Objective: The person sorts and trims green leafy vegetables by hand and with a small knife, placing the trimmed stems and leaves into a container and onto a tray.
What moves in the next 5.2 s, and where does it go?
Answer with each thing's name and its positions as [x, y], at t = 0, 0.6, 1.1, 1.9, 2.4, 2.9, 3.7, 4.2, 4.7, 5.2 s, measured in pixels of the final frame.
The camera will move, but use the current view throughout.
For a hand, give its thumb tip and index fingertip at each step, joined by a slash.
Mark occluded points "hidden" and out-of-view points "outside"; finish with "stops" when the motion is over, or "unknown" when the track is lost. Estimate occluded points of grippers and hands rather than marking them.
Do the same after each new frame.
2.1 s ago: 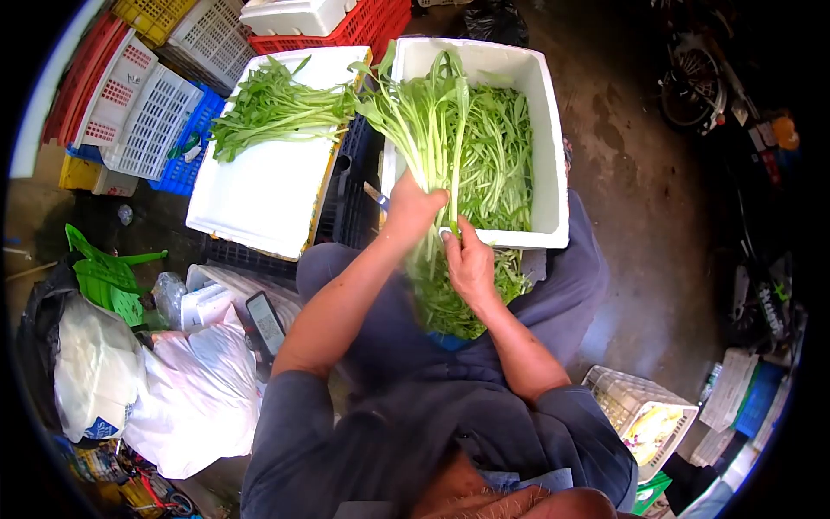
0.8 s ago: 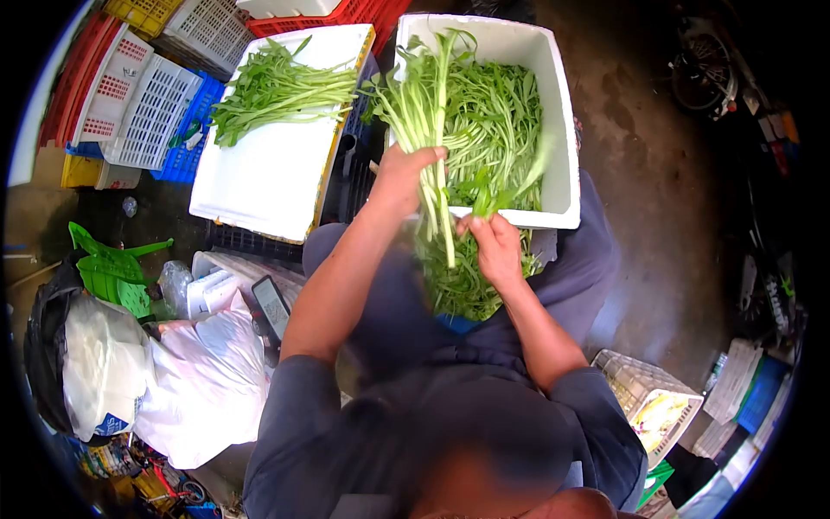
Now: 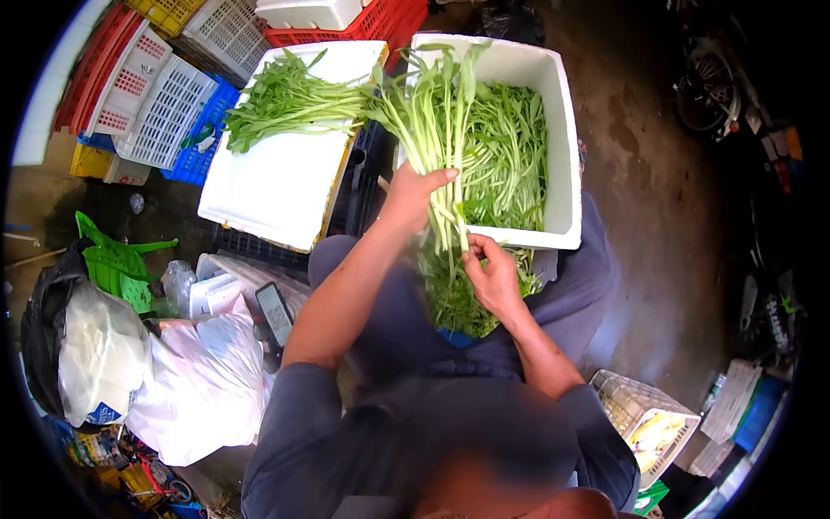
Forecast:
large bunch of leafy green stalks: [432, 140] [451, 146] [415, 138] [405, 121] [425, 130] [432, 135] [430, 134] [458, 140] [449, 147] [432, 147]
few long leafy green stalks: hidden hidden [500, 158] [518, 140] [530, 159] [487, 174] [539, 205] [550, 230] stops
left hand: [453, 173]/[448, 152] [463, 188]/[472, 169] [438, 164]/[436, 143] [430, 149]/[427, 136] [455, 163]/[450, 147] [470, 171]/[468, 155] [457, 170]/[453, 156] [475, 192]/[476, 170] [468, 190]/[472, 170] [454, 173]/[452, 161]
right hand: [467, 256]/[468, 242] [481, 262]/[475, 248] [512, 196]/[509, 197] [522, 173]/[529, 173] [523, 191]/[529, 191] [477, 220]/[489, 209] [516, 225]/[520, 220] [506, 186]/[504, 182] [488, 192]/[487, 205] [476, 280]/[481, 279]

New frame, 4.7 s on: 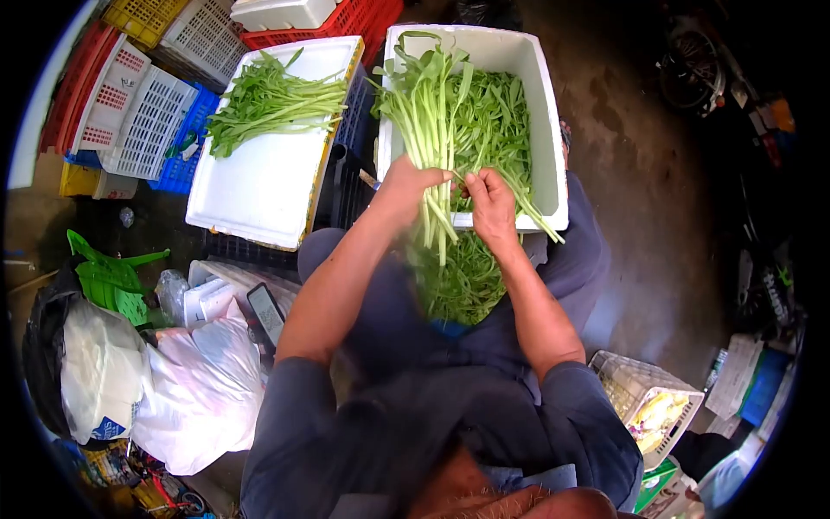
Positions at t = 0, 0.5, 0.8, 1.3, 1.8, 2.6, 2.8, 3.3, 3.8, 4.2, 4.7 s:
large bunch of leafy green stalks: [425, 134] [408, 135] [414, 138] [404, 137] [411, 136] [421, 137] [421, 144] [434, 147] [415, 143] [400, 132] [420, 129]
few long leafy green stalks: [532, 211] [532, 211] [532, 211] [532, 211] [519, 182] [432, 193] hidden hidden hidden hidden hidden
small green leaf sprig: hidden hidden hidden hidden hidden hidden hidden [471, 160] [466, 194] [461, 270] hidden
left hand: [447, 175]/[450, 156] [431, 159]/[429, 148] [431, 158]/[430, 145] [424, 150]/[423, 142] [433, 158]/[429, 149] [442, 164]/[443, 147] [445, 171]/[443, 152] [456, 176]/[456, 159] [434, 162]/[434, 149] [418, 145]/[418, 134] [439, 166]/[437, 142]
right hand: [468, 177]/[468, 190] [464, 267]/[468, 266] [474, 247]/[475, 226] [507, 258]/[509, 244] [543, 222]/[547, 225] [460, 237]/[466, 225] [457, 245]/[461, 231] [468, 174]/[462, 182] [457, 217]/[454, 209] [465, 291]/[471, 283] [454, 224]/[455, 214]

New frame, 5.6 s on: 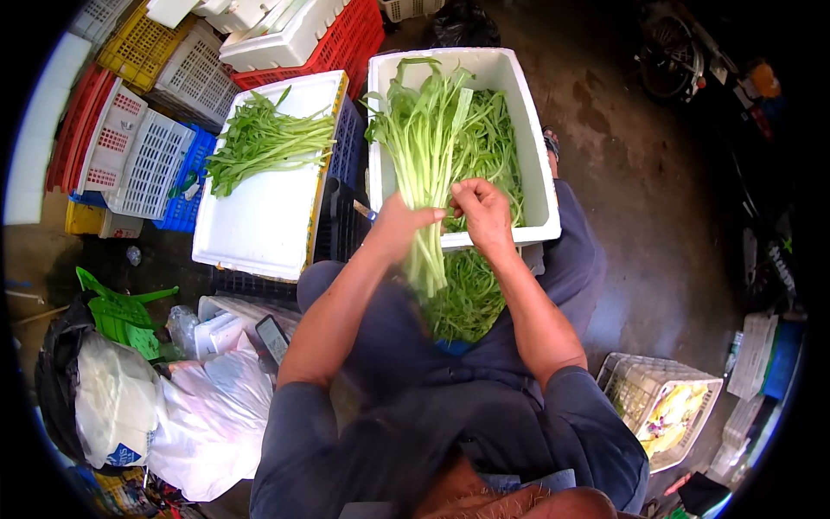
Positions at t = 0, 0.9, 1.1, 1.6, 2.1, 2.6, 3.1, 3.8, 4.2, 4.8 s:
large bunch of leafy green stalks: [423, 169] [398, 163] [411, 170] [424, 172] [422, 175] [421, 177] [419, 170] [424, 173] [432, 178] [450, 232]
single leafy green stalk: [506, 228] [506, 228] [512, 225] [471, 182] [448, 196] hidden hidden hidden hidden hidden
left hand: [440, 211]/[440, 192] [410, 189]/[413, 179] [425, 195]/[425, 182] [442, 202]/[441, 184] [441, 206]/[440, 187] [434, 201]/[434, 182] [428, 201]/[430, 186] [430, 203]/[433, 192] [438, 211]/[440, 193] [448, 265]/[460, 241]
right hand: [454, 187]/[452, 190] [506, 272]/[505, 274] [500, 242]/[495, 249] [456, 257]/[457, 249] [453, 262]/[455, 254] [446, 233]/[444, 215] [465, 292]/[461, 272] [456, 222]/[457, 229] [491, 220]/[487, 228] [472, 256]/[435, 215]

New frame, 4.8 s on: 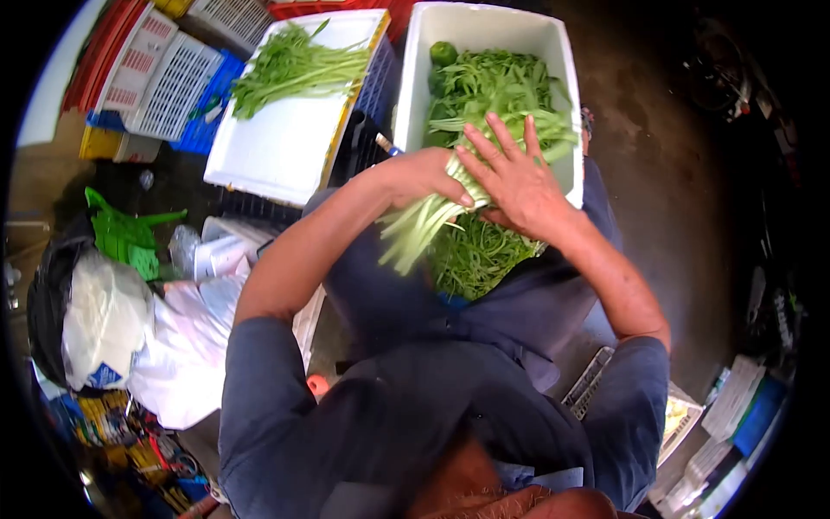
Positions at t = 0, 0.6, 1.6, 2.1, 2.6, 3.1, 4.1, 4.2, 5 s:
large bunch of leafy green stalks: [473, 171] [498, 152] [491, 230] [493, 242] [481, 242] [458, 243] [224, 173] [292, 203] [391, 298]
small blue-handled knife: [392, 149] [392, 149] [392, 149] [392, 149] [392, 149] [392, 149] [559, 189] [536, 214] [463, 263]
left hand: [466, 204]/[482, 185] [361, 138]/[385, 134] [515, 235]/[521, 200] [518, 251]/[524, 219] [504, 231]/[510, 206] [477, 241]/[482, 219] [220, 104]/[250, 111] [324, 211]/[319, 201] [445, 280]/[438, 280]
right hand: [491, 201]/[461, 149] [514, 167]/[510, 130] [519, 110]/[504, 69] [487, 159]/[467, 134] [480, 191]/[476, 150] [442, 171]/[440, 167] [557, 192]/[551, 178] [534, 219]/[528, 204] [468, 276]/[472, 263]

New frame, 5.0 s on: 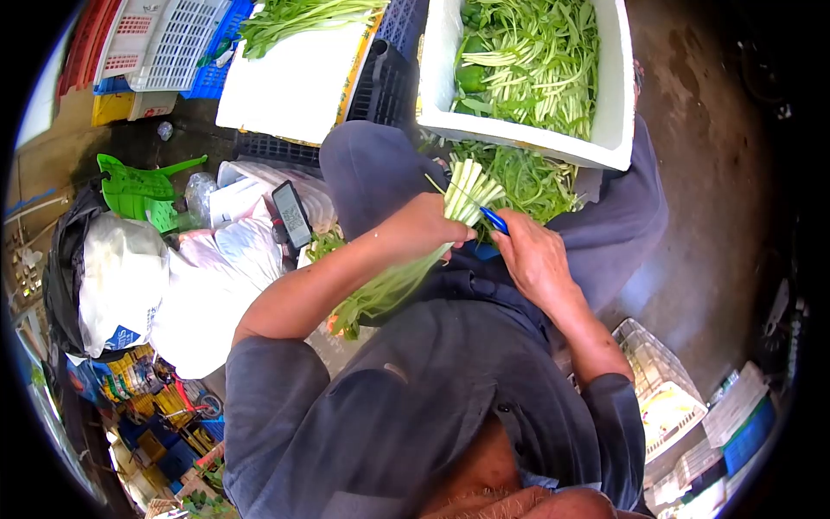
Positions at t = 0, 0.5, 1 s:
large bunch of leafy green stalks: [409, 253] [410, 266] [200, 151]
small blue-handled knife: [493, 219] [530, 256] [549, 182]
left hand: [472, 236]/[464, 235] [473, 249]/[466, 245] [264, 107]/[257, 107]
right hand: [498, 235]/[504, 220] [534, 277]/[542, 266] [549, 204]/[549, 202]

